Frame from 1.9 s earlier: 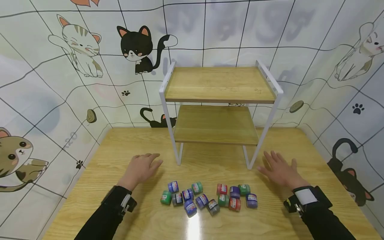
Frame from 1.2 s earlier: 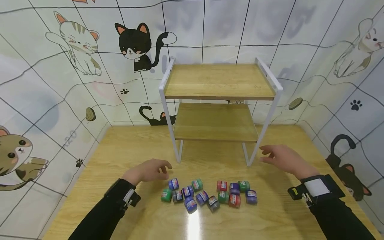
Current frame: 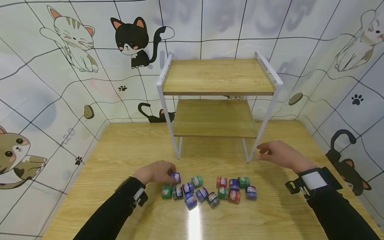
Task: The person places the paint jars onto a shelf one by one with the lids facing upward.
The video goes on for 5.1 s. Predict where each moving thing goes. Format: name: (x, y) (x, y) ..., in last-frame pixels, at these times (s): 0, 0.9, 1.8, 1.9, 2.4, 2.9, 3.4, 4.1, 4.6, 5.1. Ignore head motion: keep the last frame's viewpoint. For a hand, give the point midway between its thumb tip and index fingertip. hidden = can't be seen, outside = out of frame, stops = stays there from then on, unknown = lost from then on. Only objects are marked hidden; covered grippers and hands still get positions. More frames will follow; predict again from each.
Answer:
blue paint jar: (176, 178) (177, 174) (178, 167) (177, 167) (184, 162) (186, 155) (193, 139) (190, 93) (183, 77) (176, 74)
left hand: (178, 180) (179, 176) (181, 167) (182, 167) (190, 163) (193, 158) (201, 141) (199, 91) (191, 74) (183, 70)
right hand: (260, 153) (261, 137) stops

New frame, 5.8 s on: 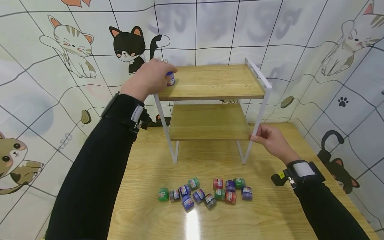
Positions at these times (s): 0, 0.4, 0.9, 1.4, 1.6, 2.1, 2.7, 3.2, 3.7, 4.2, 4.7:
green paint jar: (164, 195) (164, 195) (164, 195) (164, 195) (164, 195) (164, 195) (164, 195) (165, 193) (165, 188) (168, 182) (171, 179)
left hand: (176, 74) (173, 69) (181, 84) (194, 118) (194, 133) (182, 168) (168, 191) (169, 196) (168, 191) (172, 183) (175, 180)

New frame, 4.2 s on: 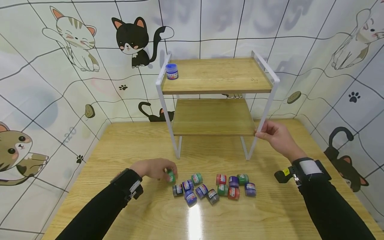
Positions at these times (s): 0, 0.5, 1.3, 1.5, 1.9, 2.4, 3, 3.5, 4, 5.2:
green paint jar: (171, 177) (174, 174) (182, 165) (184, 163) (190, 156) (196, 144) (202, 119) (203, 93) (193, 73) (187, 71)
left hand: (175, 178) (179, 175) (187, 166) (190, 164) (196, 157) (203, 144) (209, 119) (210, 91) (200, 69) (192, 68)

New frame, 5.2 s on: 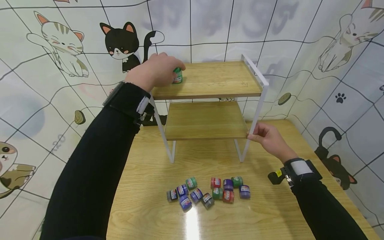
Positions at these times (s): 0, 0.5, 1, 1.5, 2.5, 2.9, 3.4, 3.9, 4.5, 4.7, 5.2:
black paint jar: (172, 195) (172, 195) (172, 195) (172, 195) (172, 195) (172, 195) (172, 196) (169, 192) (169, 180) (170, 180) (172, 177)
left hand: (183, 72) (187, 68) (197, 87) (202, 128) (180, 169) (174, 185) (174, 197) (170, 193) (172, 181) (173, 180) (177, 178)

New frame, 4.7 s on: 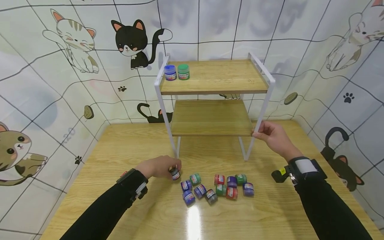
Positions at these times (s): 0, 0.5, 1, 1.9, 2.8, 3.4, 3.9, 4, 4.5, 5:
black paint jar: (175, 174) (177, 171) (179, 167) (191, 155) (206, 119) (211, 89) (202, 70) (200, 71) (197, 72) (196, 72)
left hand: (178, 176) (182, 174) (185, 169) (197, 158) (213, 123) (219, 90) (210, 72) (208, 71) (205, 70) (206, 67)

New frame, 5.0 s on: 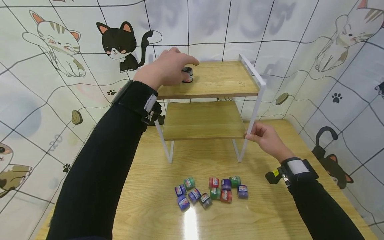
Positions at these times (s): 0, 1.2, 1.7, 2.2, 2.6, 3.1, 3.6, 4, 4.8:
blue paint jar: (180, 191) (180, 191) (180, 191) (180, 191) (180, 191) (180, 192) (176, 191) (173, 185) (174, 183)
left hand: (197, 70) (203, 123) (198, 154) (186, 170) (189, 178) (192, 182) (186, 183) (180, 184) (179, 184)

